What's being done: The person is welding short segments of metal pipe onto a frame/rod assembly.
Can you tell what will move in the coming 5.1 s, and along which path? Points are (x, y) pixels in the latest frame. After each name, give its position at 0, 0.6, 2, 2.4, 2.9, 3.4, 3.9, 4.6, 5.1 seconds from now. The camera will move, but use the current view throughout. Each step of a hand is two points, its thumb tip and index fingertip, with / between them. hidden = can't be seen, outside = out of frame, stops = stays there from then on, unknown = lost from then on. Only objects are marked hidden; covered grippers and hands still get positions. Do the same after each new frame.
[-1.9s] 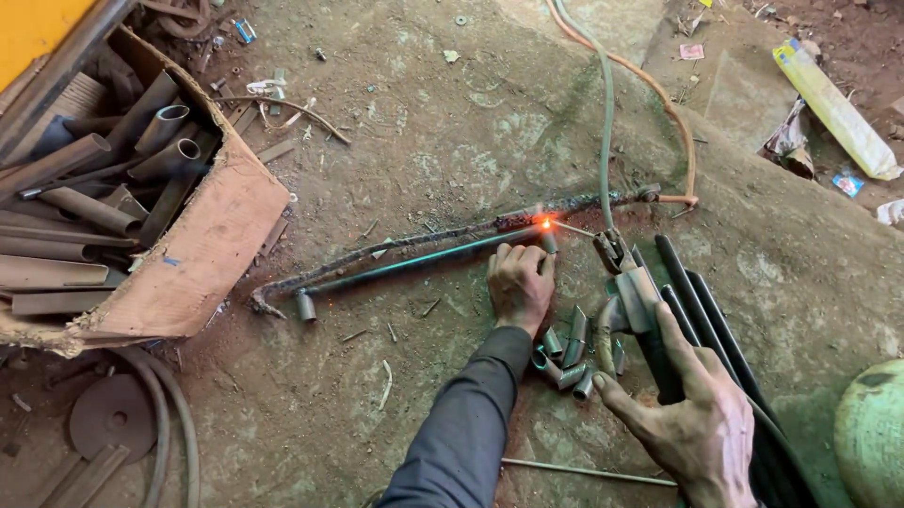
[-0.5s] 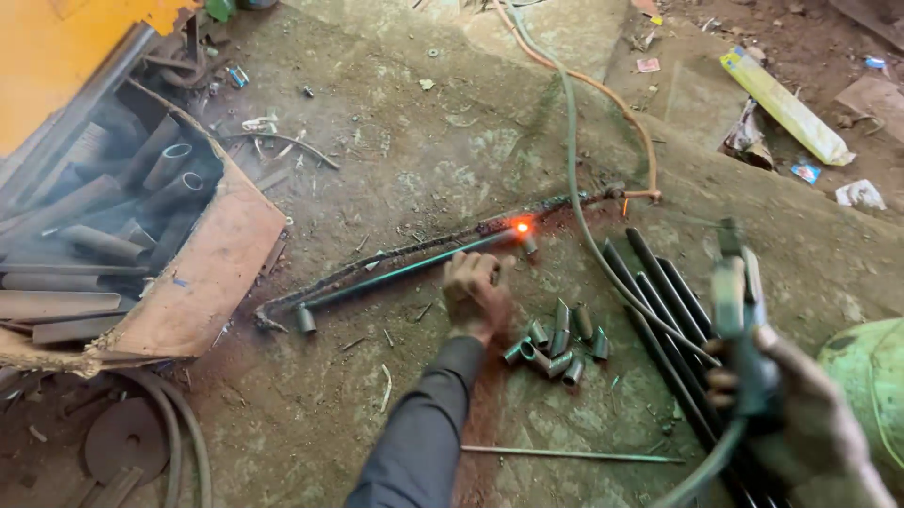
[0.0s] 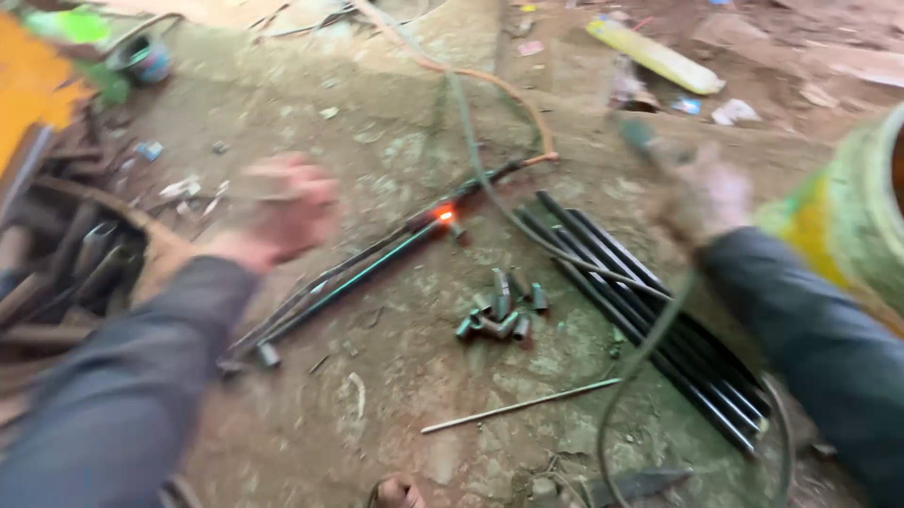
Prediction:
metal pipe with two short end stubs: (356, 279) (356, 279) (340, 261) (335, 263) (333, 258) (323, 234) (336, 208) (369, 306) (336, 275)
welding electrode holder with cable: (667, 169) (607, 202) stops
T-shaped metal hammer: hidden (894, 468) (567, 238) (548, 232) (547, 228) (532, 249) (547, 249) (584, 259) (565, 255)
left hand: (329, 202)/(316, 210) (283, 233)/(272, 229) (367, 253)/(340, 277) (357, 261)/(331, 288) (354, 254)/(331, 283) (335, 228)/(328, 250) (334, 196)/(341, 202) (400, 298)/(388, 290) (378, 272)/(347, 282)
right hand: (660, 200)/(669, 164) (569, 249)/(596, 225) (545, 196)/(541, 221) (522, 187)/(518, 211) (519, 193)/(510, 215) (511, 201)/(508, 226) (539, 198)/(532, 220) (580, 204)/(569, 232) (542, 201)/(538, 235)

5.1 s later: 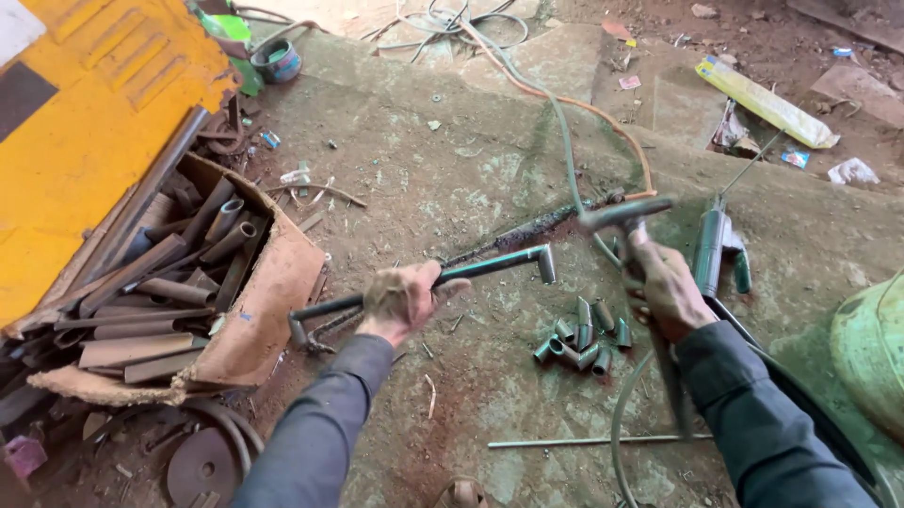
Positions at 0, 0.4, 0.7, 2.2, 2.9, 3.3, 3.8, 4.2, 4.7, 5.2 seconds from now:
metal pipe with two short end stubs: (421, 282) (423, 277) (425, 277) (444, 248) (478, 212) (494, 213) (488, 215) (484, 214) (456, 214) (421, 219)
T-shaped metal hammer: (654, 294) (639, 293) (629, 305) (663, 334) (639, 360) (644, 363) (640, 365) (641, 363) (651, 355) (664, 357)
left hand: (461, 285)/(428, 290) (459, 285)/(425, 288) (457, 284)/(422, 287) (433, 227)/(444, 235) (465, 205)/(483, 210) (477, 204)/(493, 214) (474, 206)/(491, 211) (471, 205)/(486, 209) (464, 208)/(473, 213) (447, 222)/(442, 221)
right hand: (637, 236)/(628, 269) (643, 234)/(625, 267) (615, 248)/(609, 276) (648, 271)/(636, 301) (614, 297)/(609, 331) (618, 299)/(613, 333) (616, 301)/(616, 337) (616, 301)/(617, 338) (631, 295)/(625, 326) (643, 297)/(631, 322)

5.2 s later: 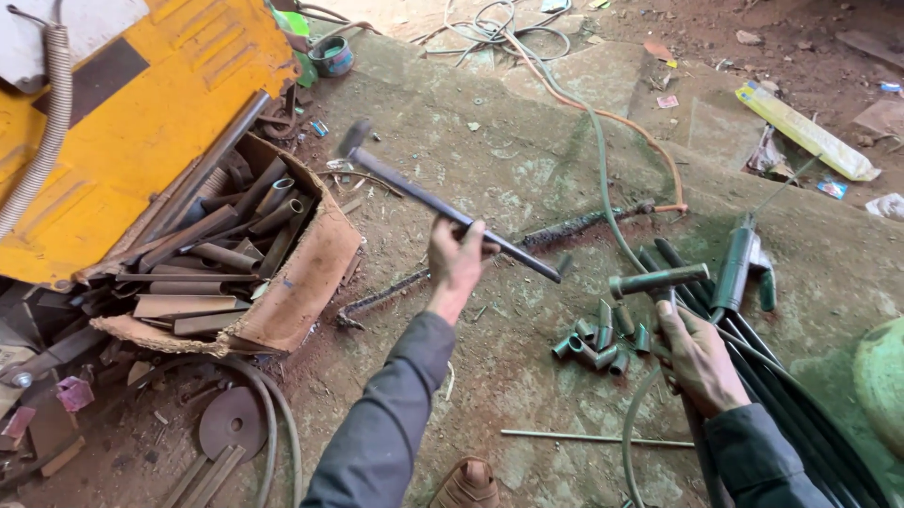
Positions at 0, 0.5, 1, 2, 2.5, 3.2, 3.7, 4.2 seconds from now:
metal pipe with two short end stubs: (455, 216) (446, 291) (457, 326) (447, 294) (454, 301) (444, 303) (437, 297) (449, 292)
welding electrode holder with cable: (736, 267) (736, 267) (736, 267) (736, 267) (736, 267) (777, 244) (678, 218) (787, 190)
T-shaped metal hammer: (682, 367) (698, 371) (675, 396) (487, 382) outside (797, 482) stops
left hand: (479, 221)/(474, 219) (440, 285)/(445, 292) (471, 328)/(474, 330) (471, 289)/(460, 278) (474, 295)/(462, 293) (465, 289)/(458, 289) (459, 283)/(455, 286) (470, 274)/(459, 286)
right hand: (665, 307)/(651, 331) (690, 309)/(676, 337) (625, 374)/(623, 361) (474, 404)/(460, 394) outside/(787, 463) (740, 262)/(792, 251) (689, 227)/(678, 223) (712, 273)/(743, 221)

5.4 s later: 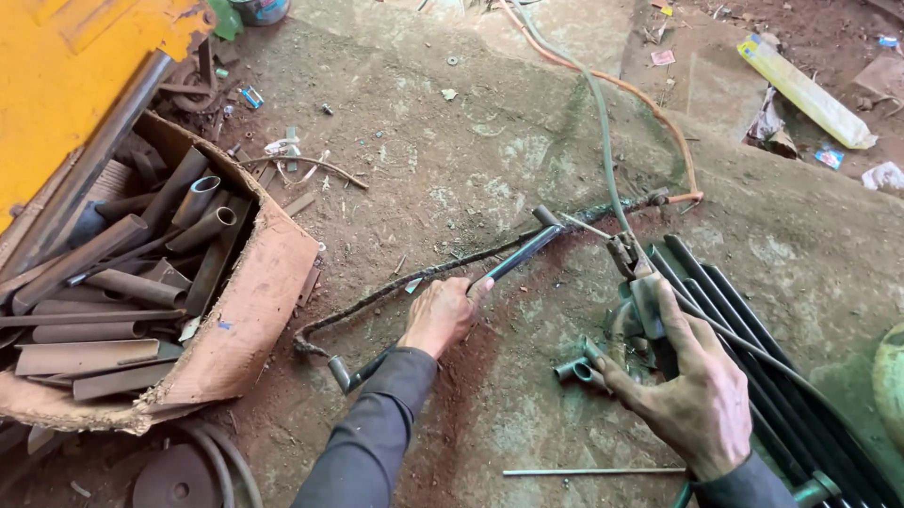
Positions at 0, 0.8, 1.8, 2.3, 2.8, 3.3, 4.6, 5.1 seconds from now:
welding electrode holder with cable: (651, 301) (634, 298) stops
right hand: (598, 367)/(668, 272) (587, 360)/(643, 264) (591, 375)/(648, 278) (589, 373)/(649, 281) (584, 370)/(646, 276) (589, 368)/(647, 276) (589, 359)/(654, 269) (587, 369)/(645, 277)

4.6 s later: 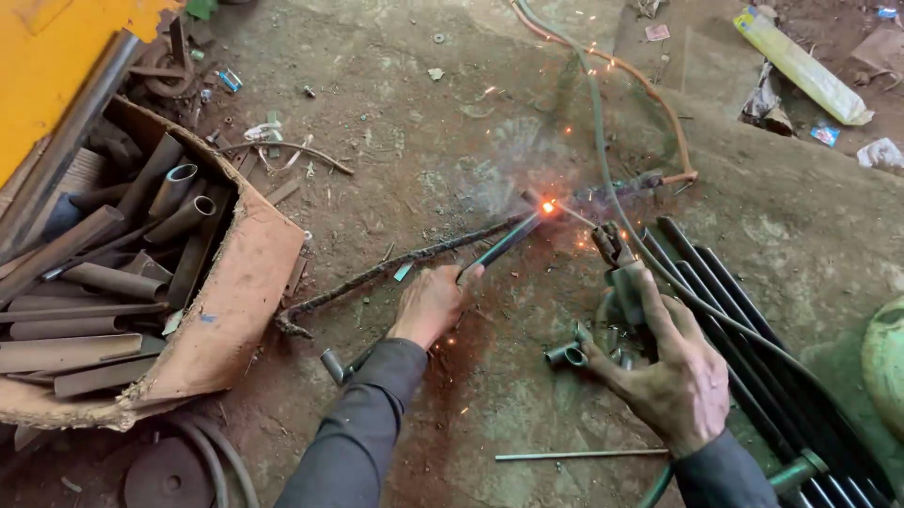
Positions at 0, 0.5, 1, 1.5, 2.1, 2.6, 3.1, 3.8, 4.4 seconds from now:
metal pipe with two short end stubs: (452, 286) (452, 287) (438, 283) (426, 256) (440, 278) (438, 273) (429, 273) stops
welding electrode holder with cable: (631, 291) (628, 292) (683, 295) (717, 303) (715, 305) (687, 296) (639, 290) (629, 290) (628, 292)
left hand: (482, 267)/(460, 285) (481, 264)/(461, 285) (478, 268)/(460, 265) (406, 250)/(417, 256) (432, 274)/(451, 286) (468, 253)/(456, 243) (474, 255)/(453, 268) (473, 255)/(452, 262) (470, 257)/(460, 254)
right hand: (586, 351)/(653, 259) (584, 361)/(643, 267) (624, 355)/(705, 270) (646, 360)/(746, 277) (646, 370)/(741, 286) (628, 362)/(713, 272) (589, 353)/(658, 265) (578, 351)/(643, 263) (579, 351)/(639, 261)

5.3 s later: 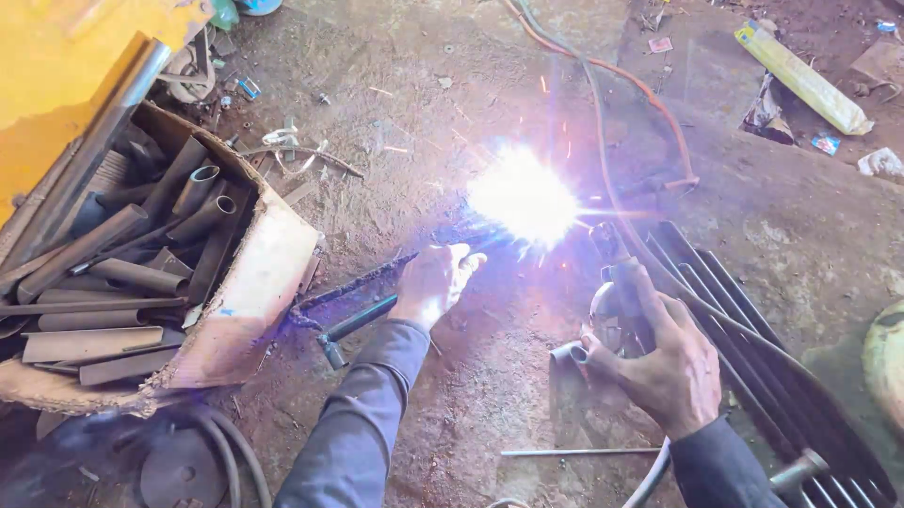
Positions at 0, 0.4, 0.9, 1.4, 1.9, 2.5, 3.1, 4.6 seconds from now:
metal pipe with two short end stubs: (435, 278) (435, 277) (434, 277) (437, 277) (433, 274) (444, 280) (436, 172) (477, 180)
welding electrode holder with cable: (630, 288) (636, 286) (630, 287) (635, 286) (643, 287) (715, 299) (777, 344) outside
left hand: (481, 256)/(466, 261) (485, 256)/(466, 260) (482, 256)/(465, 261) (485, 257)/(466, 260) (484, 255)/(465, 259) (479, 260)/(471, 254) (463, 166)/(463, 152) (479, 290)/(483, 267)
right hand: (585, 348)/(643, 261) (591, 342)/(651, 259) (584, 348)/(644, 263) (590, 342)/(649, 259) (595, 345)/(643, 263) (654, 350)/(739, 283) (713, 395)/(811, 322) outside

